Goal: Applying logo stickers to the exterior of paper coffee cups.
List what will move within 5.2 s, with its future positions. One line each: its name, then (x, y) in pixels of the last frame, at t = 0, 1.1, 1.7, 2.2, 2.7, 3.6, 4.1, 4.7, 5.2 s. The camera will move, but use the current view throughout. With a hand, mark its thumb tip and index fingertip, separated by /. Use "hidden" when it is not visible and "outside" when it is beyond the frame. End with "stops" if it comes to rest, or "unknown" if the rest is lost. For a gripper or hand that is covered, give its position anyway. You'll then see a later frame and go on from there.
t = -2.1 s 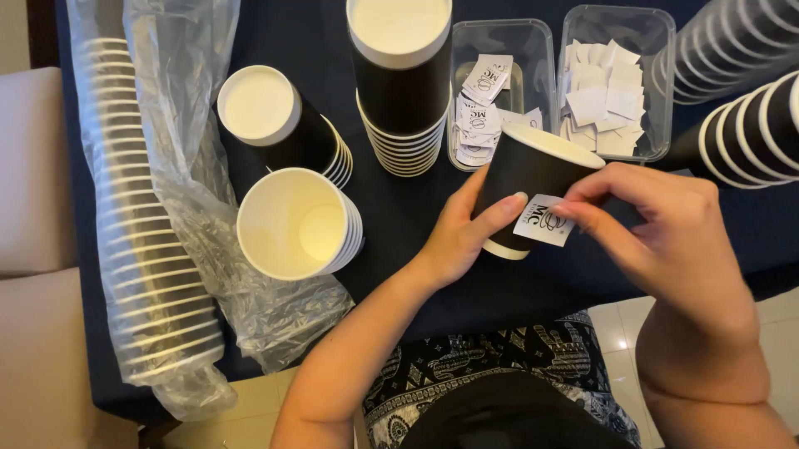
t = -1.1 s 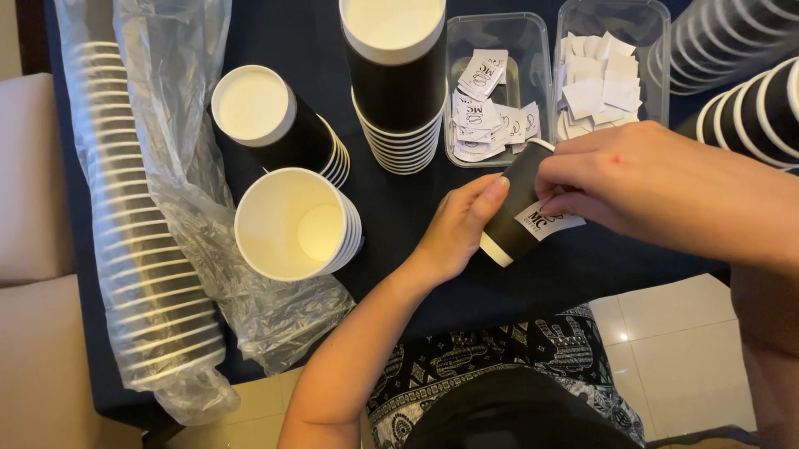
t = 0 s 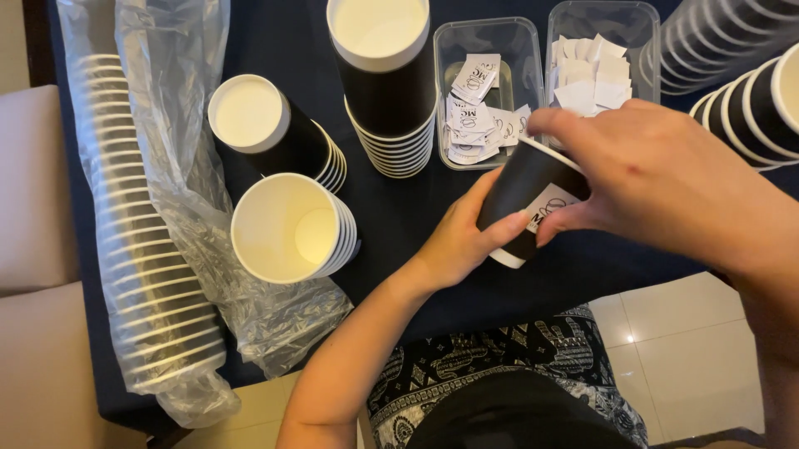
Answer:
black paper coffee cup: (529, 200) (524, 187) (537, 190) (403, 180) (279, 228) stops
white MC logo sticker: (551, 210) (525, 201) hidden hidden hidden hidden hidden hidden hidden
left hand: (524, 217)/(521, 166) (482, 191)/(490, 146) (472, 242)/(455, 204) (440, 203)/(396, 176) (434, 162)/(369, 146) (460, 172)/(475, 170) (463, 172)/(479, 171) (456, 167)/(465, 154) (470, 163)/(471, 132)
right hand: (543, 237)/(539, 128) (557, 183)/(562, 116) (507, 231)/(594, 119) (348, 279)/(544, 25) (332, 323)/(340, 122) (467, 117)/(474, 86) (475, 99)/(475, 74) (447, 76)/(513, 85) (442, 87)/(485, 101)

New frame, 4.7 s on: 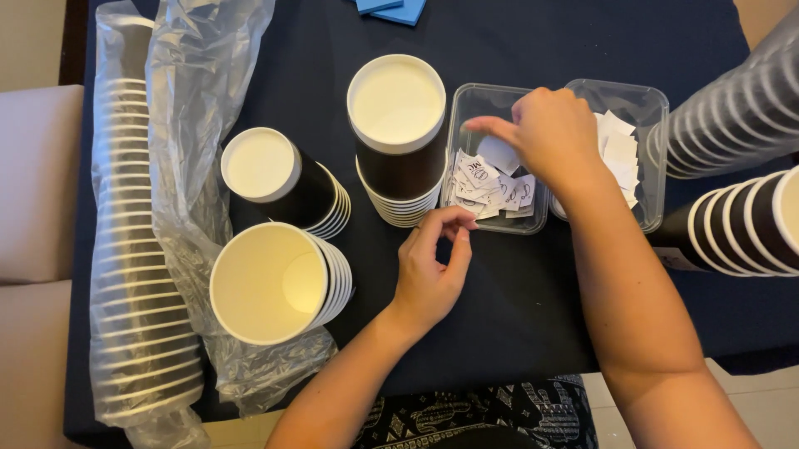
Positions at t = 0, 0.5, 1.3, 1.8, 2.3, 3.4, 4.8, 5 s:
white MC logo sticker: hidden hidden (462, 224) (463, 232) (466, 231) (467, 230) (487, 241) (486, 247)
left hand: (462, 228)/(472, 219) (476, 227)/(480, 193) (472, 228)/(463, 206) (484, 234)/(475, 216) (487, 240)/(471, 208) (489, 241)/(473, 207) (478, 272)/(453, 266) (484, 274)/(458, 269)
right hand: (462, 135)/(526, 150) (456, 146)/(497, 164) (493, 237)/(493, 228) (498, 246)/(490, 233) (501, 246)/(497, 241) (499, 245)/(495, 244) (518, 235)/(514, 225) (508, 241)/(507, 235)

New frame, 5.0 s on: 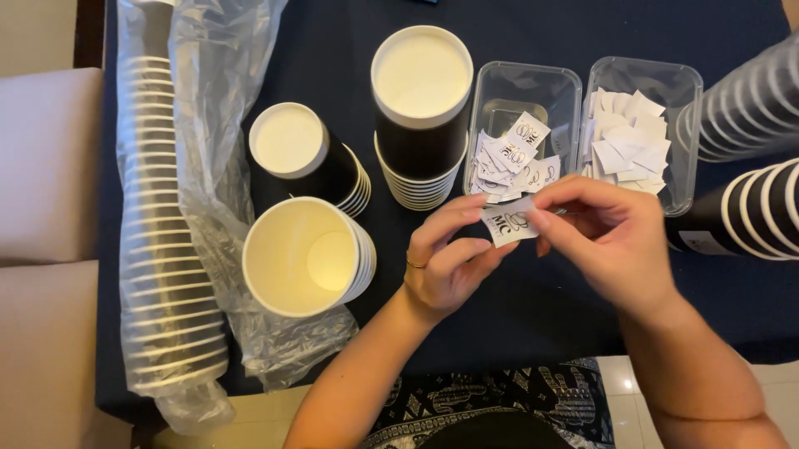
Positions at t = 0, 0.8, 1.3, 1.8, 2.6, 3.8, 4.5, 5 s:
black paper coffee cup: (422, 100) (429, 89) (651, 185) (523, 260) (515, 243) (516, 248) (523, 241) (612, 252)
stack of upside-down black cups: (419, 191) (418, 173) (418, 192) stops
white MC logo sticker: (509, 222) hidden hidden (629, 170) (525, 267) (527, 258) (536, 260) hidden
left hand: (507, 249)/(482, 243) (460, 170)/(373, 130) (528, 274)/(421, 217) (539, 318)/(499, 214) (478, 219)/(500, 227) (494, 240)/(511, 217) (509, 272)/(502, 197) (484, 237)/(493, 233)
right hand: (532, 217)/(531, 210) (381, 116)/outside (712, 260)/(768, 134) (641, 202)/(656, 181) (528, 258)/(526, 248) (508, 258)/(571, 206) (497, 250)/(616, 186) (462, 252)/(608, 162)

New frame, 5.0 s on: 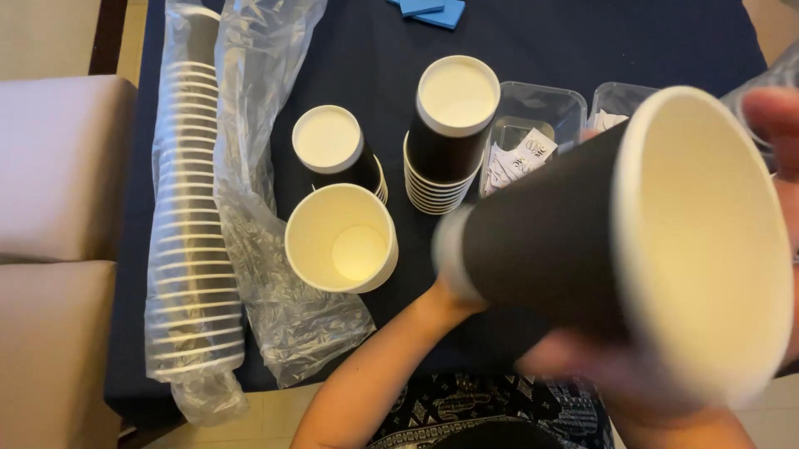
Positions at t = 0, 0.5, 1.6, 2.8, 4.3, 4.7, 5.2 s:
black paper coffee cup: (624, 243) (324, 241) stops
white MC logo sticker: hidden hidden (517, 199) (522, 207) (502, 207) stops
white MC logo sticker: hidden hidden (523, 217) (517, 254) stops
left hand: (488, 248)/(495, 246) (479, 223)/(486, 239) (508, 216)/(499, 205) (524, 235)/(526, 219) (519, 231)/(512, 223) stops
right hand: (493, 236)/(629, 152) (482, 221)/(477, 199) (529, 192)/(522, 185) (538, 198)/(540, 200) (538, 229)/(531, 227) stops

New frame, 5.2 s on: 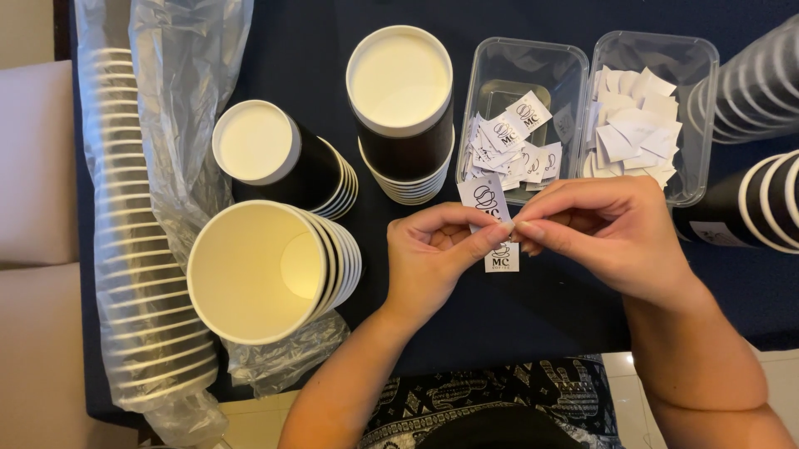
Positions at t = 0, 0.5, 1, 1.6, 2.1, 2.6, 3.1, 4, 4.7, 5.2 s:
black paper coffee cup: (401, 102) (401, 102) (401, 102) (401, 102) (401, 102) (401, 102) (401, 102) (406, 91) (526, 229) (523, 215)
stack of upside-down black cups: (406, 188) (406, 188) (406, 188) (406, 188) (406, 188) (406, 188) (406, 188) (399, 186) (397, 138) (397, 138)
white MC logo sticker: (484, 201) (484, 201) (484, 201) (487, 201) (488, 195) (503, 203) (521, 216) outside (591, 391) (551, 245)
left hand: (503, 232)/(496, 225) (504, 236)/(497, 226) (503, 235)/(496, 225) (504, 233)/(497, 226) (508, 227)/(493, 219) (480, 218)/(475, 218) (508, 254)/(486, 243) (438, 169)/(353, 131) (501, 254)/(524, 210) (502, 239)/(491, 165)
right hand: (525, 231)/(517, 226) (526, 232)/(520, 229) (524, 233)/(518, 227) (523, 231)/(517, 230) (510, 230)/(512, 225) (634, 133)/(626, 141) (576, 193)/(555, 203) (363, 137)/outside (593, 363)/(614, 295) (575, 227)/(577, 226)

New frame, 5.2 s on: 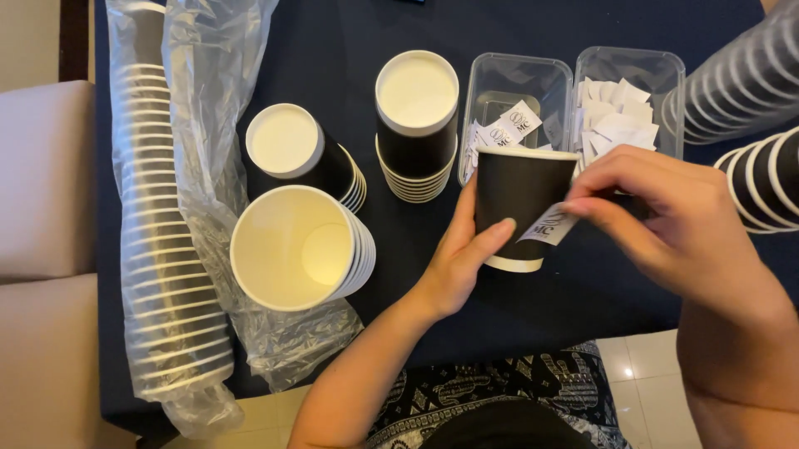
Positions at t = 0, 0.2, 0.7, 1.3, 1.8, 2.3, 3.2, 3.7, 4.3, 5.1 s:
black paper coffee cup: (522, 207) (521, 213) (517, 216) (521, 217) (522, 215) (449, 219) (401, 226) (406, 222) (399, 238) (399, 238)
stack of upside-down black cups: (417, 131) (417, 131) (417, 131) (417, 131) (417, 131) (417, 131) (417, 131) (417, 131) (417, 131) (442, 101)
white MC logo sticker: (549, 224) (540, 228) (528, 231) (523, 222) (524, 228) (502, 244) hidden hidden hidden hidden
left hand: (505, 224)/(492, 162) (498, 220)/(488, 160) (510, 230)/(492, 165) (492, 216)/(490, 168) (482, 224)/(477, 171) (526, 282)/(537, 284) (536, 308)/(542, 289) (545, 300)/(545, 296) (536, 275)/(550, 259) (472, 210)/(468, 196)
right hand: (570, 207)/(572, 207) (549, 209)/(557, 211) (535, 216)/(552, 210) (516, 235)/(598, 179) (509, 236)/(595, 146) (445, 272)/(482, 163) (399, 264)/(414, 186) (407, 281)/(426, 179) (393, 176)/(455, 16) (413, 110)/(456, 18)

